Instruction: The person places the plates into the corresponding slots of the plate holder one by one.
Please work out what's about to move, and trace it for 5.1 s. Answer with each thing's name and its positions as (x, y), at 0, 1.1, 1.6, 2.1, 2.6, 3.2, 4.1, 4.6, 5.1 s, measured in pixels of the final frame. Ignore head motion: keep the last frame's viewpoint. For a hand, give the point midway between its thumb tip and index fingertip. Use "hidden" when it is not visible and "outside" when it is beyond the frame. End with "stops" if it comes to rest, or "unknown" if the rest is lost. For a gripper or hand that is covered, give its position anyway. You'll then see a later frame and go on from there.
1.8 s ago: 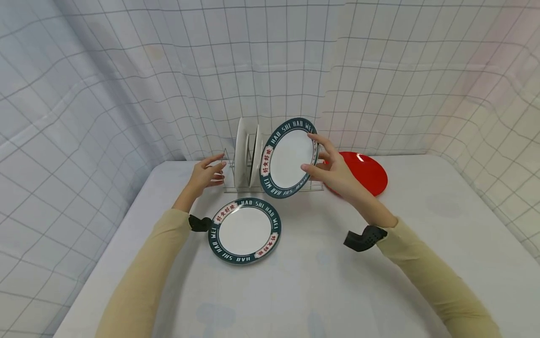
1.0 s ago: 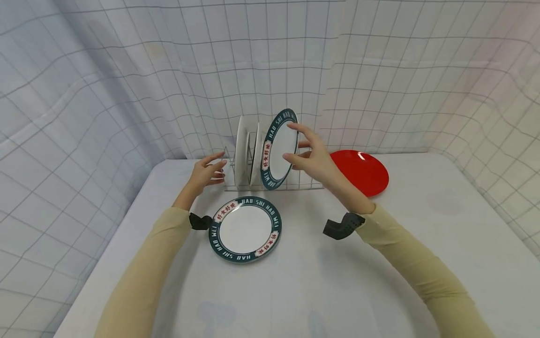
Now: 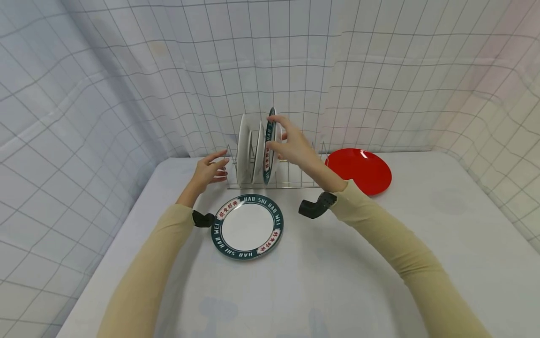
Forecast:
right hand: (259, 130) (255, 135) (257, 138) (270, 149) (307, 155) (364, 162) (378, 163) (372, 168) (369, 171)

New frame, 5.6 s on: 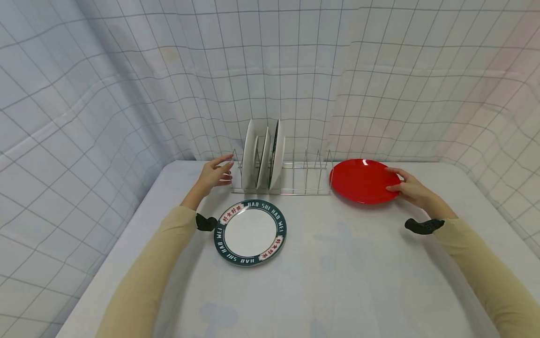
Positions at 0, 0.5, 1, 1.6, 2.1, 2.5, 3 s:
red plate: (365, 181) (369, 181) (375, 182) (379, 177) (382, 175) (377, 167) (378, 158)
right hand: (374, 178) (381, 174) (391, 173) (392, 168) (395, 165) (390, 156) (391, 147)

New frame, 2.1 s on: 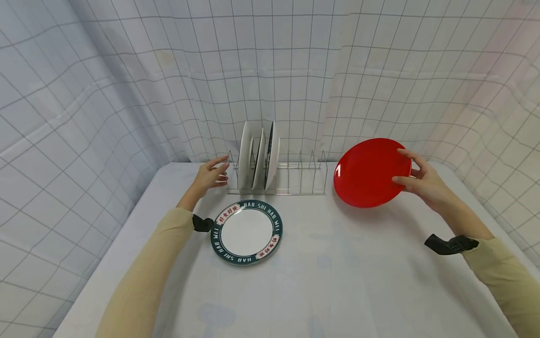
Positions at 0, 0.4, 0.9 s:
red plate: (372, 173) (367, 164) (367, 156)
right hand: (386, 164) (381, 155) (381, 147)

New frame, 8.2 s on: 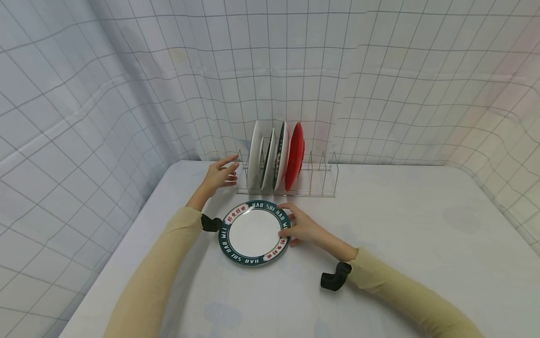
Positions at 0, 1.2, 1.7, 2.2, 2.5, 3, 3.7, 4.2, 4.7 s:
white plate with green lettered rim: (254, 232) (263, 234) (268, 231) (282, 228) (300, 225) (336, 206) (350, 177) (341, 164) (328, 160)
right hand: (269, 220) (274, 224) (278, 218) (293, 213) (311, 210) (350, 194) (364, 170) (351, 157) (334, 154)

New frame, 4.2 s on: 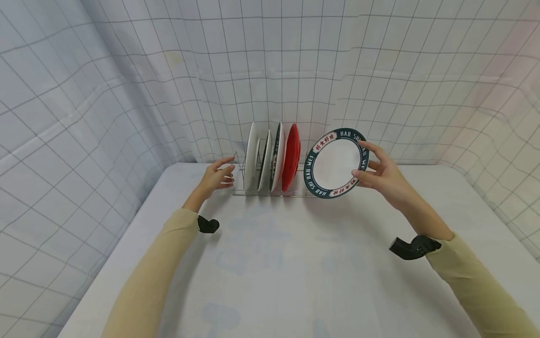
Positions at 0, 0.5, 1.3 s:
white plate with green lettered rim: (336, 163) (323, 160) (309, 160)
right hand: (346, 157) (329, 154) (306, 150)

